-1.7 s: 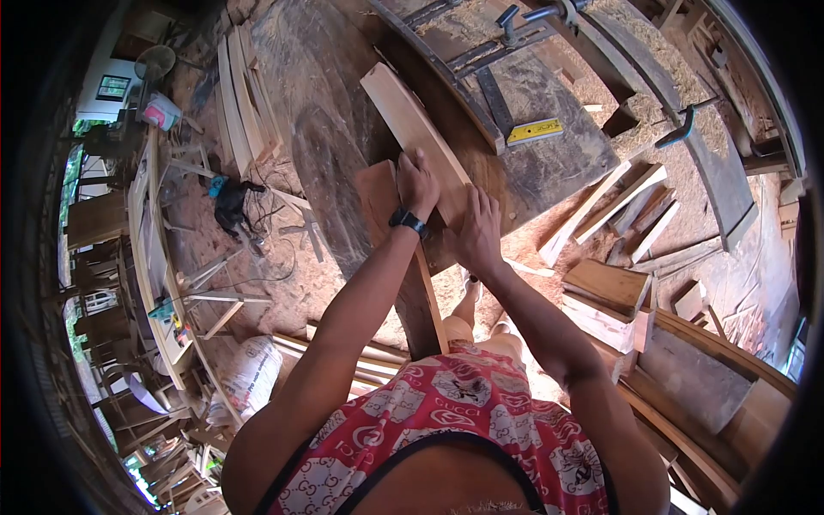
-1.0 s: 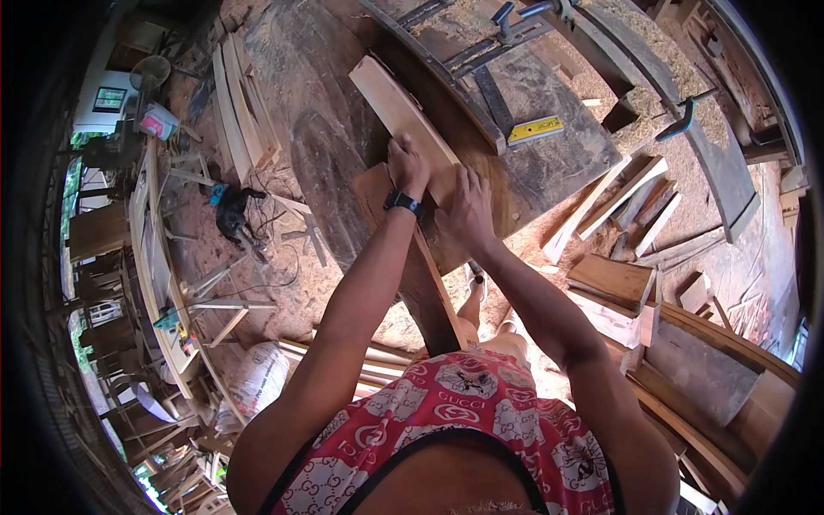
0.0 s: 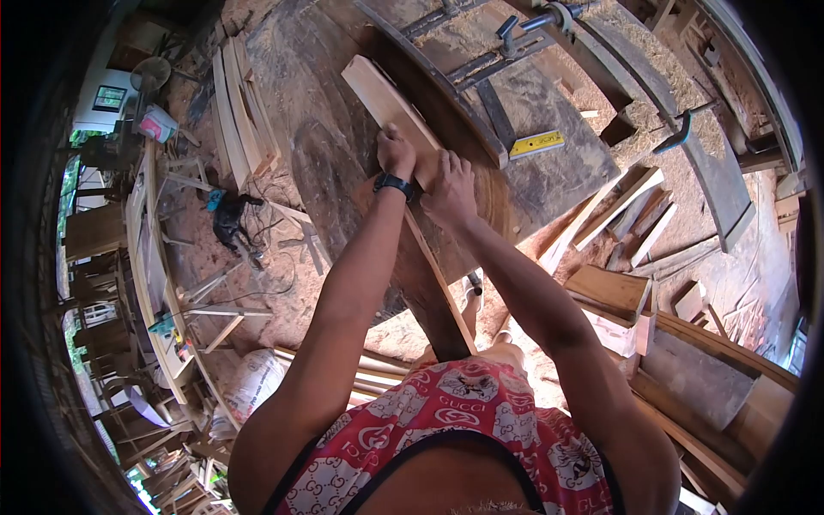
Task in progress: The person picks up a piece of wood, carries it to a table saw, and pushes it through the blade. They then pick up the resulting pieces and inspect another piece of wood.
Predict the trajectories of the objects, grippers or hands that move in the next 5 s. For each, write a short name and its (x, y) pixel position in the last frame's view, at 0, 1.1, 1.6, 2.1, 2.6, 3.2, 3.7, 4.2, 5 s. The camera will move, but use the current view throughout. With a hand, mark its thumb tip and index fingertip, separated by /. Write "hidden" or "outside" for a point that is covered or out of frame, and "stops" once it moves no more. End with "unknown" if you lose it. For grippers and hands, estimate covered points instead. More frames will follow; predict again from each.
pale wooden block: (394, 118) (338, 363) (438, 440) (437, 430) hidden hidden hidden hidden hidden
reddish-brown wooden plank: (420, 273) (421, 285) (430, 300) (425, 312) (453, 340) (463, 350) (452, 348) (477, 359) (460, 333)
left hand: (394, 119)/(389, 128) (355, 378)/(346, 369) (433, 434)/(436, 434) (426, 433)/(426, 437) (456, 361)/(450, 333) (474, 358)/(476, 362) (460, 366)/(447, 343) (420, 300)/(423, 293) (456, 337)/(474, 329)
right hand: (430, 190)/(443, 149) (464, 339)/(456, 322) (472, 333)/(473, 312) (472, 343)/(467, 334) (489, 390)/(506, 362) (504, 399)/(519, 380) (491, 399)/(507, 367) (517, 419)/(532, 390) (503, 392)/(495, 362)

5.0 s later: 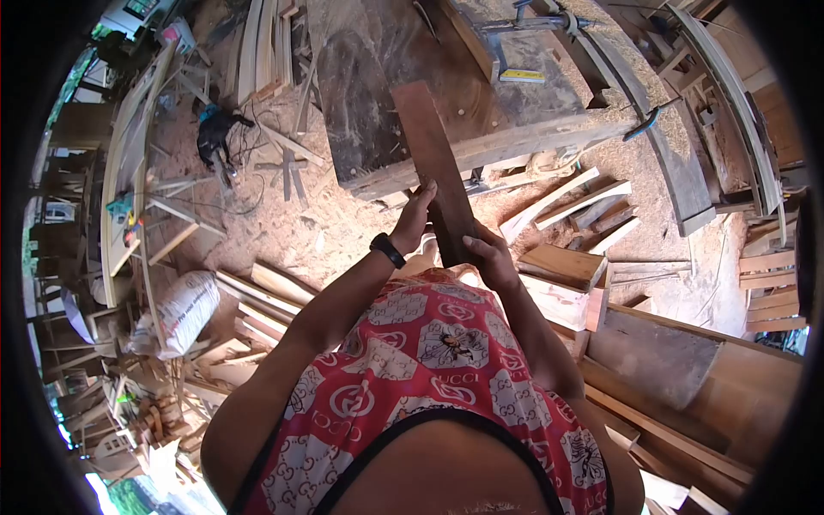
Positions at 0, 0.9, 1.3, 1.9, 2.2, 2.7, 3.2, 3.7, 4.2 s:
reddish-brown wooden plank: (435, 170) (429, 77) (431, 70) (433, 61) (432, 59) (432, 52) (429, 45) (427, 40) (434, 46)
left hand: (430, 180)/(445, 189) (436, 85)/(408, 83) (440, 76)/(407, 73) (442, 70)/(410, 68) (441, 69)/(409, 65) (440, 58)/(408, 58) (434, 48)/(408, 51) (431, 43)/(407, 44) (437, 49)/(425, 56)
right hand: (469, 235)/(462, 215) (444, 143)/(461, 121) unknown

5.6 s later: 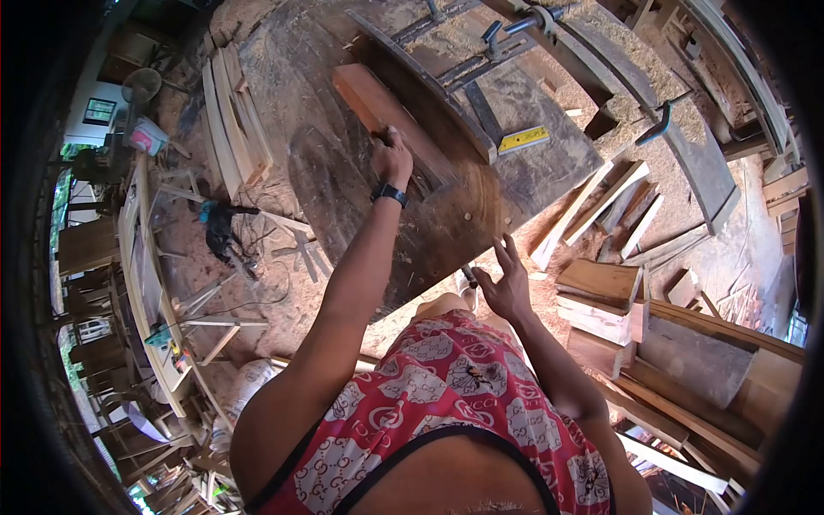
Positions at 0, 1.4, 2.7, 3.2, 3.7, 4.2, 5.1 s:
reddish-brown wooden plank: (395, 125) (433, 258) (475, 189) (468, 174) (459, 167) (443, 148) (427, 129)
left hand: (393, 123)/(381, 132) (410, 275)/(434, 257) (482, 197)/(456, 186) (472, 184)/(451, 176) (466, 177)/(448, 170) (452, 156)/(445, 153) (433, 136)/(417, 131)
right hand: (476, 266)/(498, 235) (505, 384)/(516, 345) (524, 266)/(527, 226) (521, 253)/(516, 215) (512, 247)/(510, 210) (498, 220)/(490, 184) (483, 198)/(478, 168)

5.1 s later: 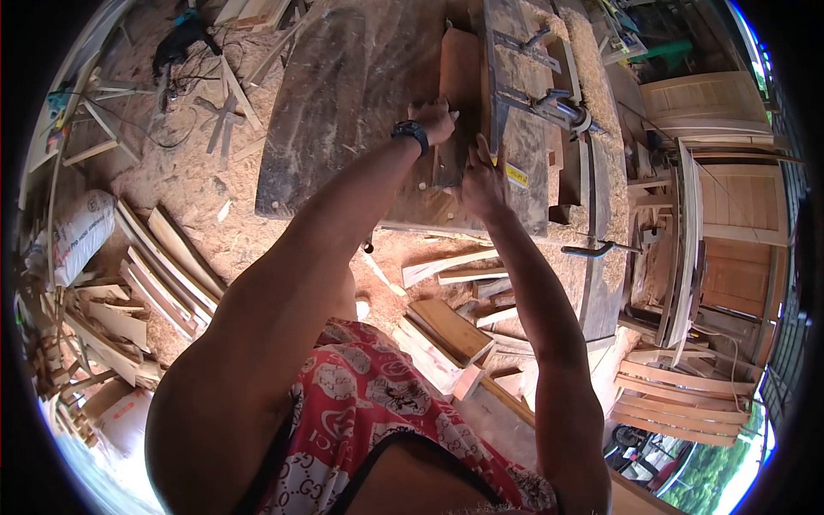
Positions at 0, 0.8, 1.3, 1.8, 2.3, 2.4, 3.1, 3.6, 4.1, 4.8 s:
reddish-brown wooden plank: (460, 100) (457, 87) (459, 80) (459, 62) (454, 52) (452, 51) (454, 41) (453, 34) (454, 25) (458, 18)
left hand: (455, 109)/(443, 96) (448, 127)/(445, 112) (441, 140)/(437, 134) (443, 113)/(442, 106) (378, 78)/(356, 54) (337, 69)/(310, 48) (314, 67)/(284, 60) stops
right hand: (453, 184)/(470, 160) (458, 164)/(467, 144) (472, 148)/(472, 139) (470, 137)/(473, 112) (470, 121)/(474, 91) (471, 119)/(476, 89) (472, 100)/(475, 76) (472, 91)/(476, 68) (469, 80)/(477, 56) (477, 67)/(475, 47)

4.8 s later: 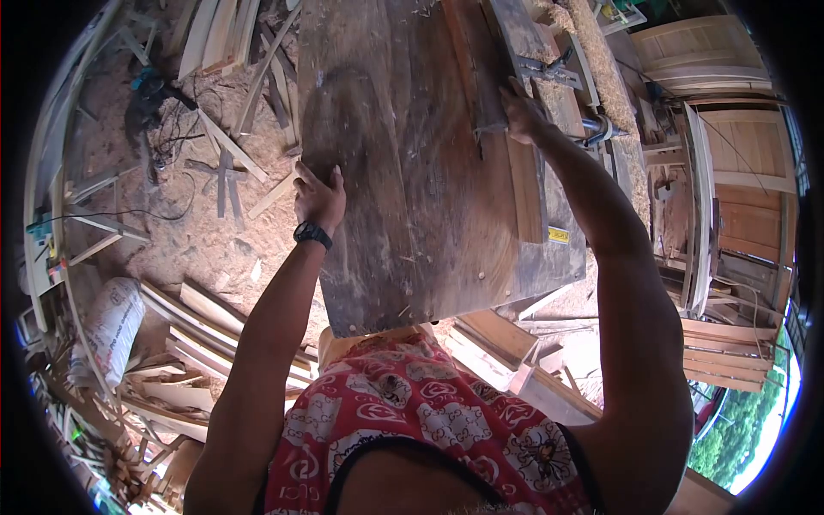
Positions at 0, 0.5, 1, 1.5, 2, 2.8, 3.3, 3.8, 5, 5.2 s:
reddish-brown wooden plank: (479, 58) outside outside (308, 134) (313, 281) (390, 386) (348, 458) (328, 488) (306, 502) (306, 501)
narrow wooden offcut strip: hidden hidden hidden (362, 111) (360, 204) (254, 244) (279, 365) (304, 434) stops
left hand: (336, 165)/(294, 159) (335, 166)/(294, 159) (334, 167)/(293, 161) (302, 179)/(309, 178) (328, 327)/(324, 321) (290, 369)/(253, 361) (251, 422)/(251, 405) (265, 463)/(269, 456) (308, 489)/(305, 484) (308, 489)/(305, 483)
right hand: (510, 122)/(504, 94) (487, 33)/(482, 22) (378, 18)/(384, 12) (335, 248)/(331, 202) (339, 337)/(362, 316) (443, 397)/(411, 390) (437, 447)/(416, 428) (355, 488)/(372, 471) (286, 494)/(306, 500) (286, 494)/(306, 500)

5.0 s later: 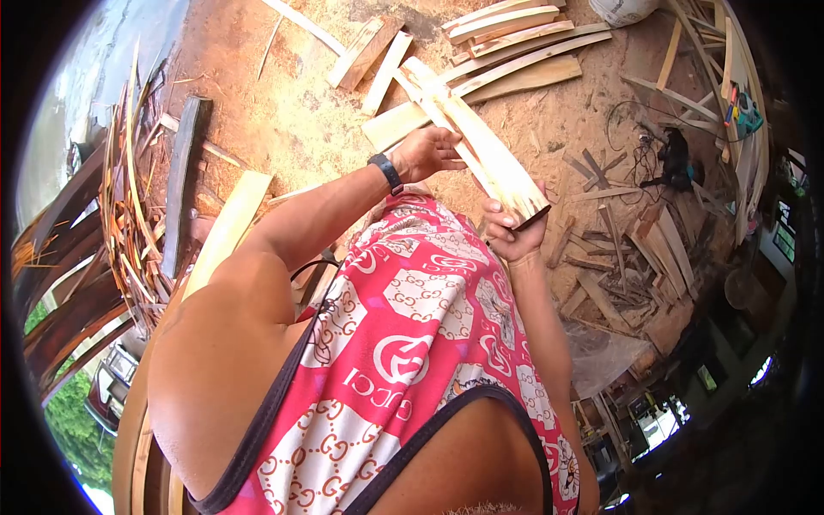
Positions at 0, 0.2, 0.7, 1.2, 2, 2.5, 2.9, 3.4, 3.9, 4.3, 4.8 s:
reddish-brown wooden plank: (474, 142) (472, 139) (427, 135) (375, 53) (409, 88) hidden hidden hidden hidden hidden hidden
left hand: (453, 129)/(463, 133) (451, 127)/(460, 128) (432, 119)/(437, 128) (374, 91)/(369, 82) (459, 198)/(456, 190) (396, 204)/(395, 196) (397, 239)/(402, 233) (409, 335)/(417, 328) (425, 348)/(429, 342) (419, 358)/(422, 350) (409, 354)/(414, 348)
right hand: (545, 180)/(497, 171) (542, 174)/(492, 165) (461, 138)/(453, 160) (484, 235)/(487, 236) (432, 294)/(426, 289) (333, 303)/(325, 301) (334, 292)/(329, 287) (323, 308)/(318, 303) (352, 330)/(350, 323) (334, 314)/(335, 308) (332, 331)/(327, 319)

